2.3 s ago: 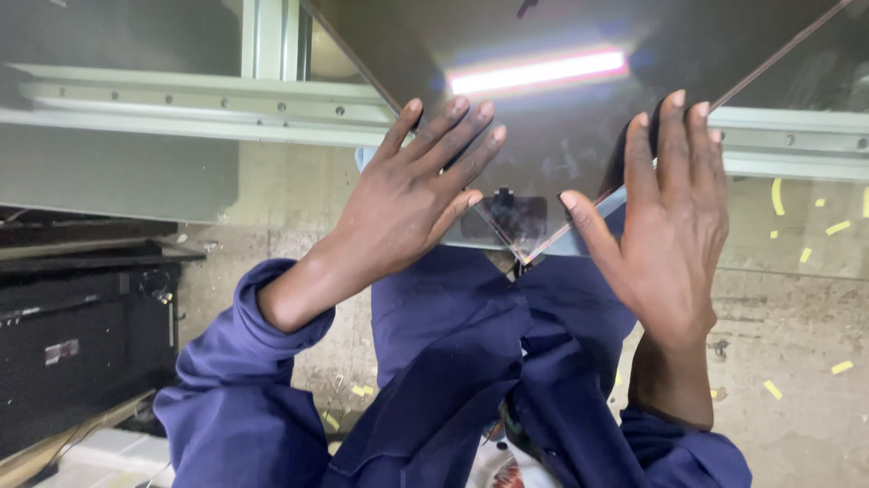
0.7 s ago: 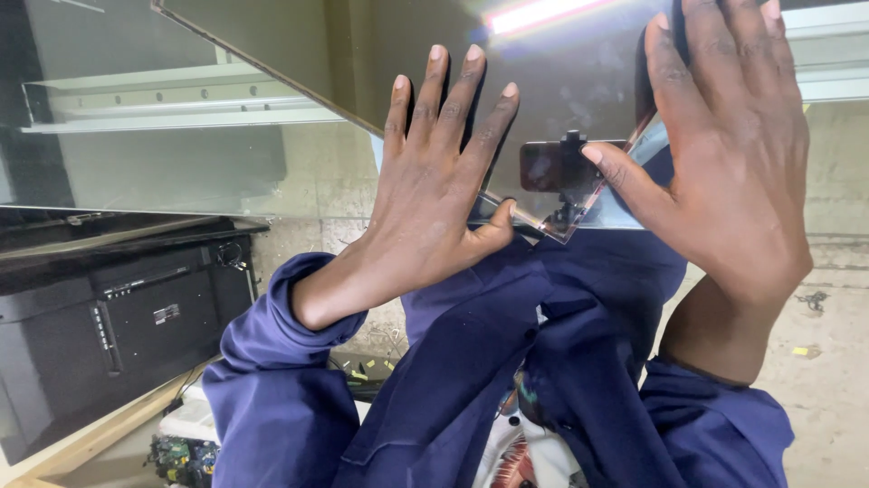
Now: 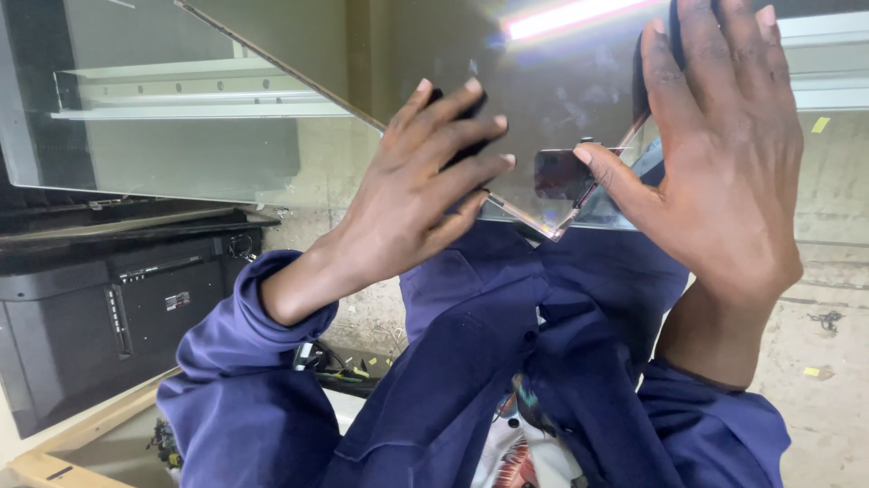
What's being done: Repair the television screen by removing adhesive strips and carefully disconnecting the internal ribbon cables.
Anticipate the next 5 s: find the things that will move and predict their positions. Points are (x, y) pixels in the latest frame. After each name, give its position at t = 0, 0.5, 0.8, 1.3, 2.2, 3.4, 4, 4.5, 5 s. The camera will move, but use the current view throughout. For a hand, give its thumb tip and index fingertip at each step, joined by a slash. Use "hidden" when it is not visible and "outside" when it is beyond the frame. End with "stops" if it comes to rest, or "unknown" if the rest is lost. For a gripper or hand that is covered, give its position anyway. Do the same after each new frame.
dark glass television screen panel: (475, 54) (473, 54) (479, 51) (480, 51) (463, 50) (453, 44) (471, 40) (475, 40) (482, 41)
left hand: (485, 191)/(510, 154) (513, 232)/(499, 204) (515, 240)/(498, 206) (525, 238)/(502, 201) (456, 188)/(467, 196) (463, 184)/(472, 190) (473, 186)/(478, 182) (478, 169)/(497, 172) (507, 179)/(489, 185)
right hand: (577, 141)/(653, 32) (584, 140)/(659, 29) (585, 143)/(654, 35) (587, 143)/(655, 33) (588, 135)/(643, 40) (566, 295)/(560, 255) (506, 180)/(509, 184) (500, 178)/(523, 201) (503, 182)/(524, 197)

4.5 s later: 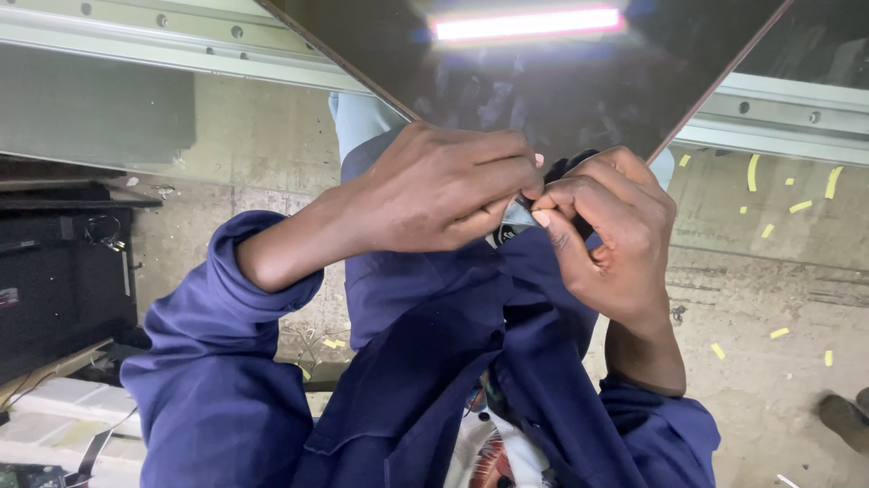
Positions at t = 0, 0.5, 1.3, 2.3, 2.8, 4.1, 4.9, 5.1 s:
dark glass television screen panel: (530, 54) (533, 57) (532, 56) (535, 53) (538, 54) (534, 30) stops
left hand: (510, 184)/(525, 189) (533, 197)/(507, 199) (529, 196)/(529, 183) (529, 186)/(533, 180) (525, 176)/(524, 180) (507, 173)/(503, 165) (491, 166)/(491, 160) (497, 160)/(494, 162)
right hand: (539, 197)/(547, 219) (545, 202)/(550, 216) (529, 198)/(539, 207) (521, 185)/(538, 204) (536, 190)/(537, 198) (509, 167)/(537, 196) (501, 171)/(510, 154) (499, 165)/(517, 181)

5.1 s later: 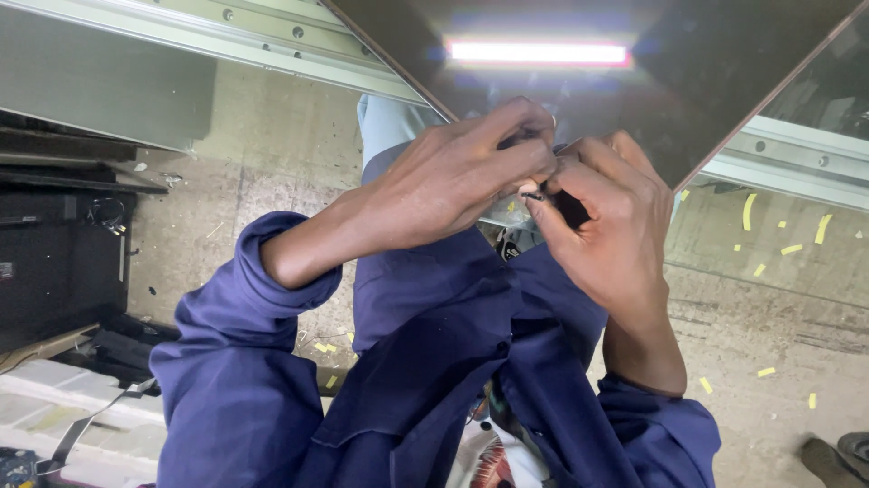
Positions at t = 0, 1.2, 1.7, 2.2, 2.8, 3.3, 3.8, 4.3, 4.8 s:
dark glass television screen panel: (581, 54) (583, 54) (581, 44) (585, 41) (590, 34) (590, 31) (586, 25) outside outside
thin black adhesive strip: hidden hidden hidden hidden hidden (512, 155) (493, 132) (492, 119) (498, 141)
left hand: (537, 173)/(533, 175) (516, 167)/(508, 162) (507, 151)/(522, 140) (510, 151)/(488, 152) (527, 166)/(514, 173) (503, 161)/(500, 145) (478, 115)/(477, 120) (475, 102)/(484, 81) (476, 122)/(499, 81)
right hand: (531, 180)/(547, 196) (515, 175)/(518, 161) (515, 165)/(523, 180) (552, 154)/(535, 159) (506, 160)/(532, 185) (540, 153)/(530, 155) (543, 152)/(542, 124) (547, 205)/(644, 107) (568, 208)/(649, 100)

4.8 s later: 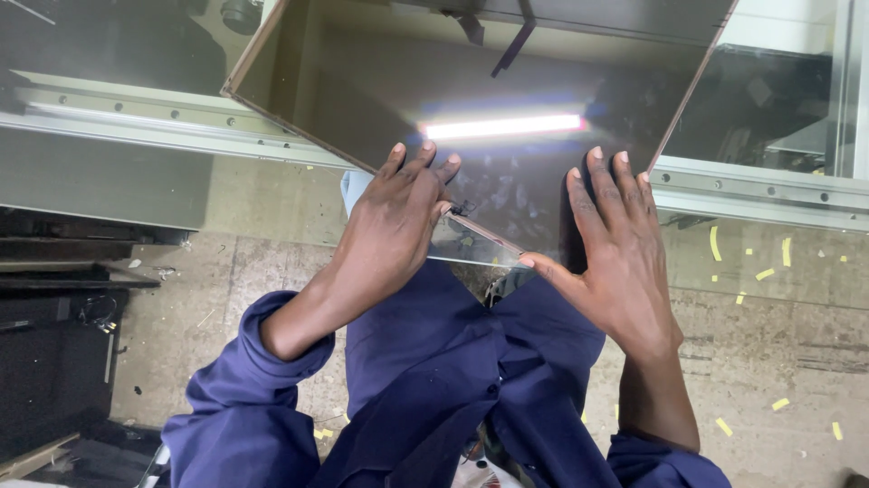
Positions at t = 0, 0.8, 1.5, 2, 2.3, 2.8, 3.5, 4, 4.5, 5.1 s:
dark glass television screen panel: (489, 68) (476, 113) (476, 155) (481, 157) stops
thin black adhesive strip: (458, 211) (516, 240) (506, 251) (517, 249) (508, 246) (485, 251) (510, 236) (484, 242) (496, 238) (491, 235)
left hand: (438, 199)/(451, 167) (495, 227)/(500, 224) (493, 240)/(501, 232) (500, 240)/(496, 234) (494, 232)/(488, 235) (482, 226)/(484, 231) (493, 239)/(481, 238) (475, 229)/(475, 232) (476, 223)/(477, 224) (467, 226)/(467, 234)
right hand: (525, 259)/(570, 169) (574, 244)/(599, 159) (513, 246)/(515, 253) (521, 239)/(522, 247) (520, 239)/(523, 246) (485, 239)/(498, 250) (518, 229)/(517, 231) (480, 232)/(489, 243) (490, 234)/(494, 241) (490, 230)/(497, 233)

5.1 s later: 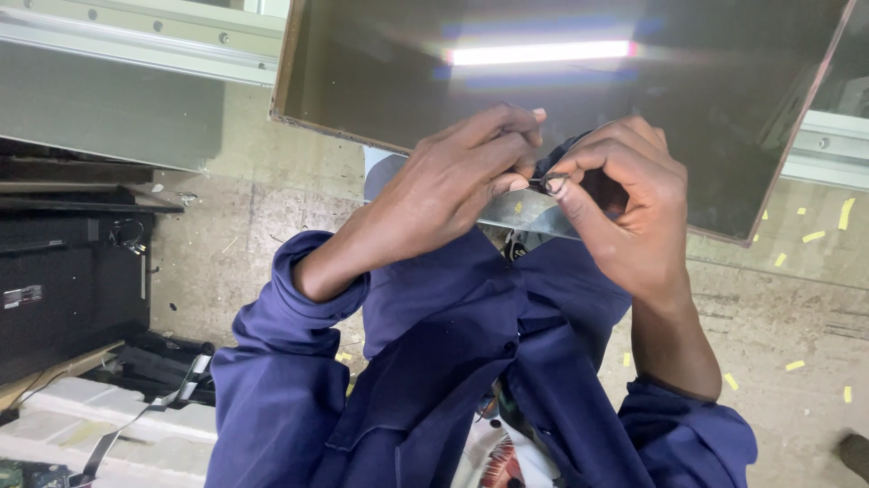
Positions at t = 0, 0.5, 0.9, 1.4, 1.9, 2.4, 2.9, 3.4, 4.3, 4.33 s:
thin black adhesive strip: (550, 182) (537, 185) (573, 186) (543, 177) (525, 176) (543, 167) (493, 179) (525, 168) (491, 179) (491, 179)
left hand: (524, 170)/(519, 179) (522, 186)/(526, 178) (529, 185)/(525, 175) (512, 178)/(518, 175) (504, 163)/(513, 134) (497, 178)/(486, 173) (478, 164)/(476, 161) (482, 162)/(481, 166) (466, 167)/(479, 169) (467, 167)/(480, 170)
right hand: (549, 175)/(555, 179) (519, 180)/(528, 185) (540, 179)/(539, 181) (523, 175)/(527, 162) (505, 174)/(514, 186) (529, 165)/(526, 175) (500, 168)/(490, 174) (502, 167)/(501, 173) (481, 161)/(497, 184) (481, 159)/(503, 188)

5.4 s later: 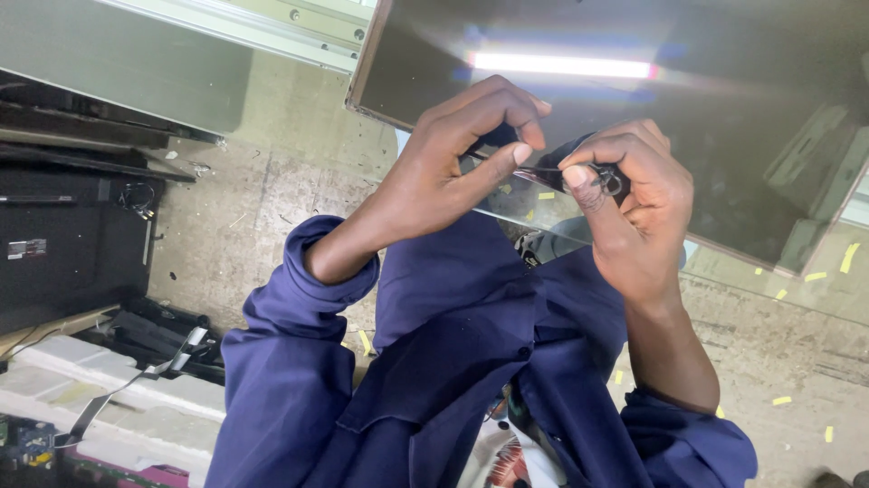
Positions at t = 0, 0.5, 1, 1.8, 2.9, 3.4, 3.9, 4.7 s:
thin black adhesive strip: (604, 180) (593, 179) (543, 176) (555, 177) (503, 172) (547, 171) (594, 181) (494, 171)
left hand: (527, 146)/(534, 149) (523, 173)/(509, 156) (506, 161)/(507, 156) (492, 145)/(502, 156) (482, 160)/(484, 164) (498, 138)/(497, 150) (502, 153)/(495, 157) (481, 154)/(490, 157)
right hand: (571, 165)/(565, 168) (571, 171)/(564, 170) (524, 165)/(540, 180) (526, 164)/(521, 167) (505, 162)/(507, 177) (522, 161)/(522, 163) (574, 165)/(570, 164) (495, 150)/(512, 176)

